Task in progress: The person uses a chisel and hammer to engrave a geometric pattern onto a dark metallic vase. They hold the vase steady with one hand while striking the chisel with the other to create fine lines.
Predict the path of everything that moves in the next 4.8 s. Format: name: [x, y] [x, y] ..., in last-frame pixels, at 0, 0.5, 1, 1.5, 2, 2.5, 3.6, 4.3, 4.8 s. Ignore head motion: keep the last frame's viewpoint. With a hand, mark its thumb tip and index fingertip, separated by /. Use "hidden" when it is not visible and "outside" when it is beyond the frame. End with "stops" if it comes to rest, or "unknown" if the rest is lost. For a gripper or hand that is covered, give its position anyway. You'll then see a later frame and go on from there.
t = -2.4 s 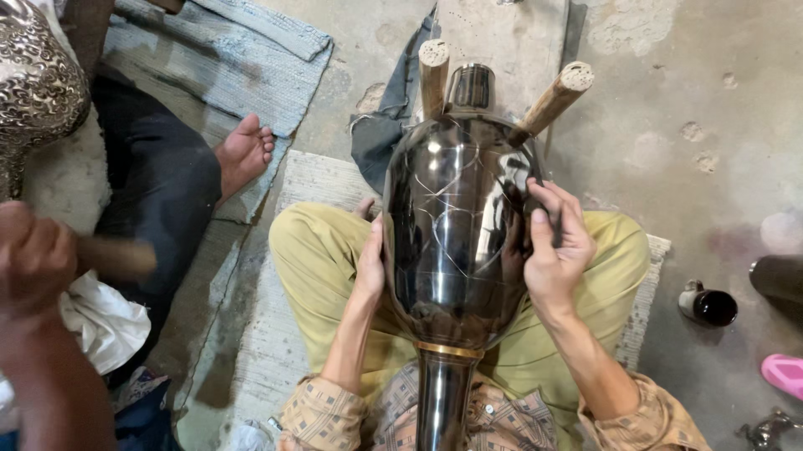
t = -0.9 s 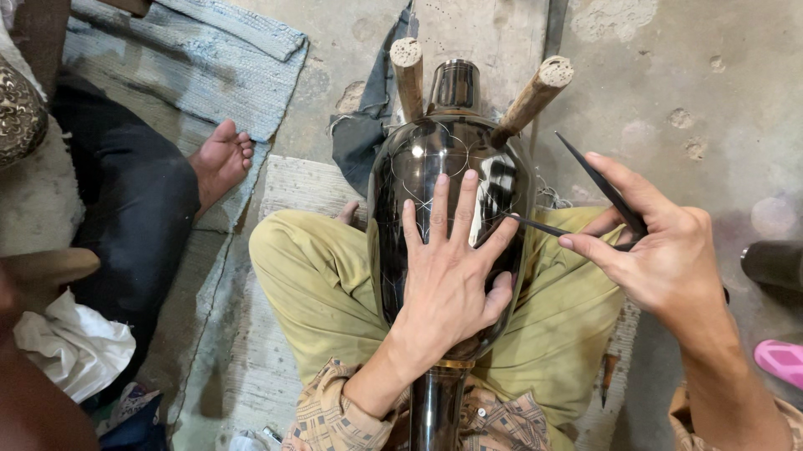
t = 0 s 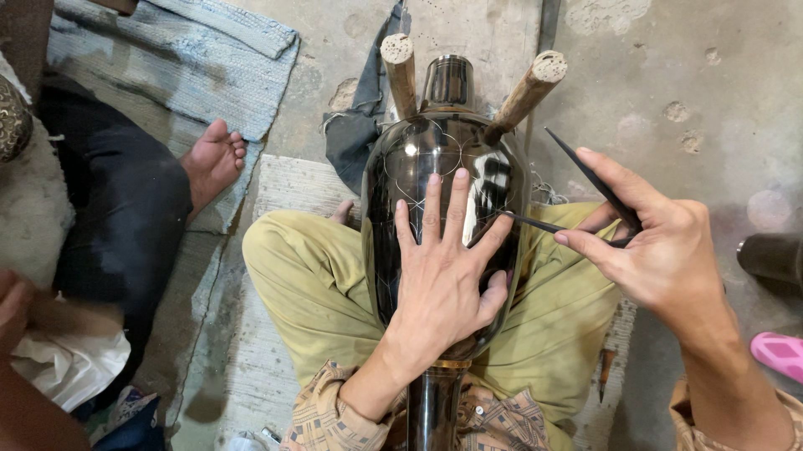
black metal divider compass: [600, 210] [587, 209] [539, 248] [536, 250] [542, 251] [560, 249] [561, 246] [551, 242] [547, 214]
left hand: [501, 279]/[508, 214] [497, 281]/[502, 218] [409, 257]/[420, 214] [412, 259]/[423, 216] [421, 262]/[435, 212] [461, 259]/[499, 218] [466, 260]/[503, 229] [430, 256]/[436, 176] [436, 240]/[449, 214]
right hand: [567, 233]/[584, 147] [562, 234]/[566, 143] [567, 272]/[542, 256] [560, 277]/[535, 258] [571, 270]/[559, 254] [580, 254]/[564, 246] [575, 241]/[575, 235] [578, 234]/[564, 233] [573, 223]/[541, 208]

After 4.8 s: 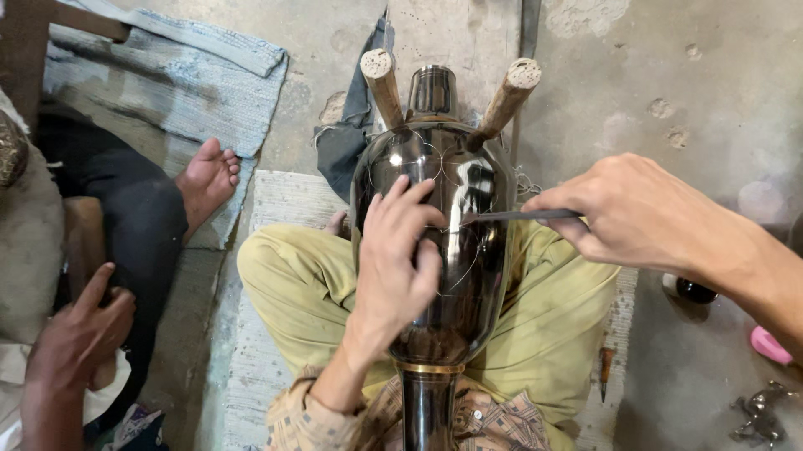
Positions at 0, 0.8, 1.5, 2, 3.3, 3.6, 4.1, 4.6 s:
black metal divider compass: [533, 215] [612, 191] [523, 188] [573, 207] [559, 195] [559, 195] stops
left hand: [424, 246]/[436, 220] [489, 268]/[475, 197] [347, 233]/[349, 201] [459, 262]/[440, 225] [489, 273]/[491, 203] stops
right hand: [558, 224]/[527, 210] [587, 217]/[599, 169] [483, 209]/[506, 174] [545, 235]/[574, 168] [549, 225]/[547, 146] [548, 227]/[543, 147] [548, 228]/[543, 148] [544, 230]/[535, 149]

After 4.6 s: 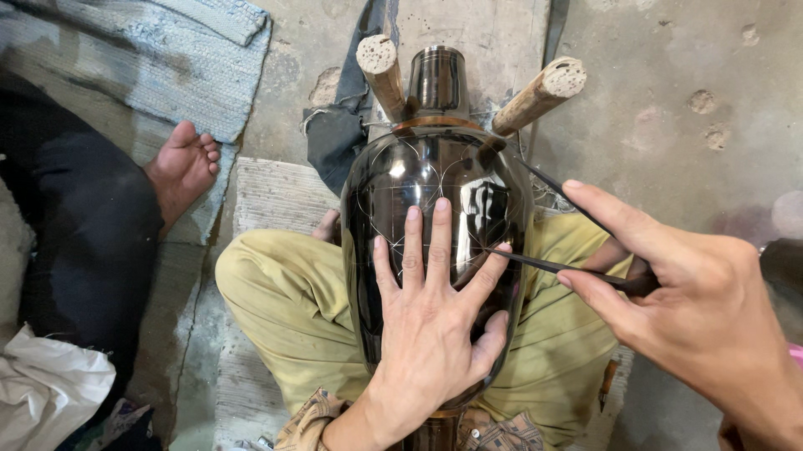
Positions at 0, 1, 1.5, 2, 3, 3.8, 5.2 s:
black metal divider compass: [587, 246] [536, 285] [531, 283] [527, 287] [526, 290] [554, 277] [567, 275]
left hand: [498, 321]/[507, 241] [406, 314]/[420, 269] [403, 315]/[416, 269] [403, 313]/[416, 267] [403, 313]/[419, 267] [423, 309]/[461, 259] [502, 342]/[463, 239]
right hand: [571, 280]/[571, 186] [518, 343]/[566, 313] [504, 343]/[560, 314] [500, 344]/[555, 315] [495, 341]/[553, 315] [547, 339]/[599, 293] [568, 327]/[624, 289]

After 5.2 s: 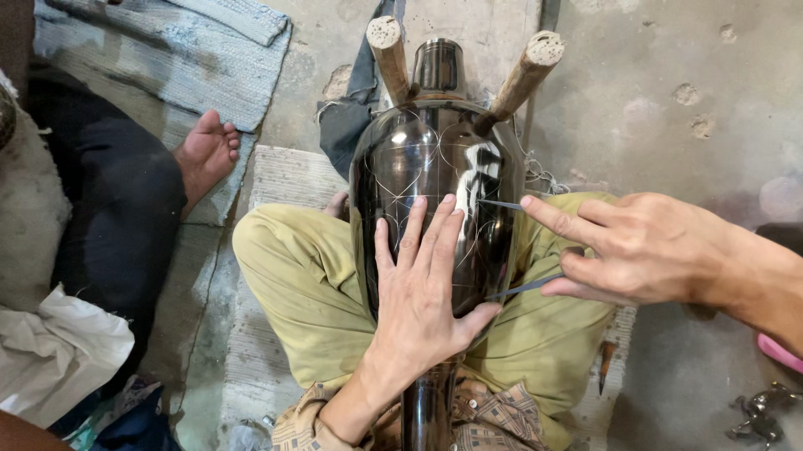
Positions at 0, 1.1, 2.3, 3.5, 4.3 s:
black metal divider compass: [552, 246] [551, 249] [550, 249] [514, 251] [513, 250]
left hand: [493, 310]/[454, 207] [489, 307]/[449, 208] [488, 307]/[446, 210] [436, 331]/[424, 228] [435, 330]/[423, 228]
right hand: [554, 295]/[604, 256] [555, 298]/[606, 260] [552, 300]/[608, 262] [497, 297]/[536, 276] [492, 298]/[540, 278]

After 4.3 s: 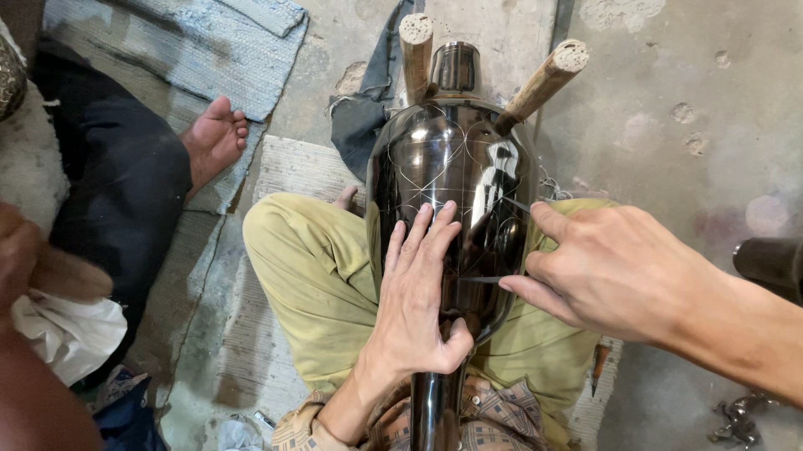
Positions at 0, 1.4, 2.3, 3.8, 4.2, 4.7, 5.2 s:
black metal divider compass: [534, 247] [558, 248] [567, 248] [572, 166] [598, 188] [558, 196] [531, 253]
left hand: [455, 323]/[450, 221] [457, 328]/[480, 233] [470, 316]/[504, 224] [559, 180]/[559, 183] [557, 186]/[547, 198] [494, 236]/[487, 163] [472, 199]/[468, 130]
right hand: [514, 292]/[559, 276] [555, 300]/[598, 261] [567, 294]/[604, 253] [530, 168]/[558, 127] [743, 63]/[569, 27] [549, 205]/[529, 196] [514, 302]/[518, 269]

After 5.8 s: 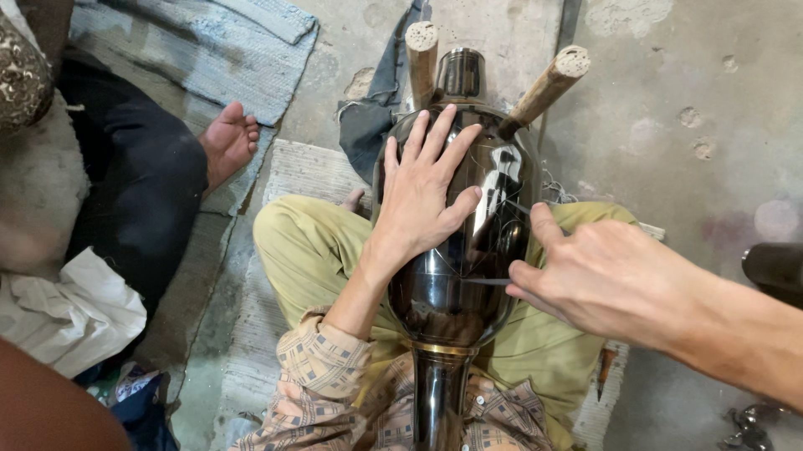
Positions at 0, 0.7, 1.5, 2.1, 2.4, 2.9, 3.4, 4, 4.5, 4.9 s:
black metal divider compass: [534, 249] [538, 251] [569, 248] [570, 248] [613, 198] [577, 204] [585, 205] [618, 210] [608, 207] [608, 207]
left hand: [477, 196]/[474, 128] [476, 196]/[473, 126] [475, 195]/[474, 126] [472, 195]/[467, 128] [423, 191]/[393, 145] [390, 201]/[368, 158] [369, 199]/[370, 174] [511, 269]/[518, 226] [510, 270]/[523, 207] [510, 269]/[524, 208]
right hand: [515, 291]/[536, 267] [533, 296]/[557, 270] [576, 282]/[589, 244] [577, 282]/[593, 244] [601, 255]/[582, 234] [571, 199]/[555, 174] [583, 198]/[554, 173] [585, 236]/[626, 162] [581, 231]/[608, 153] [581, 231]/[603, 153]

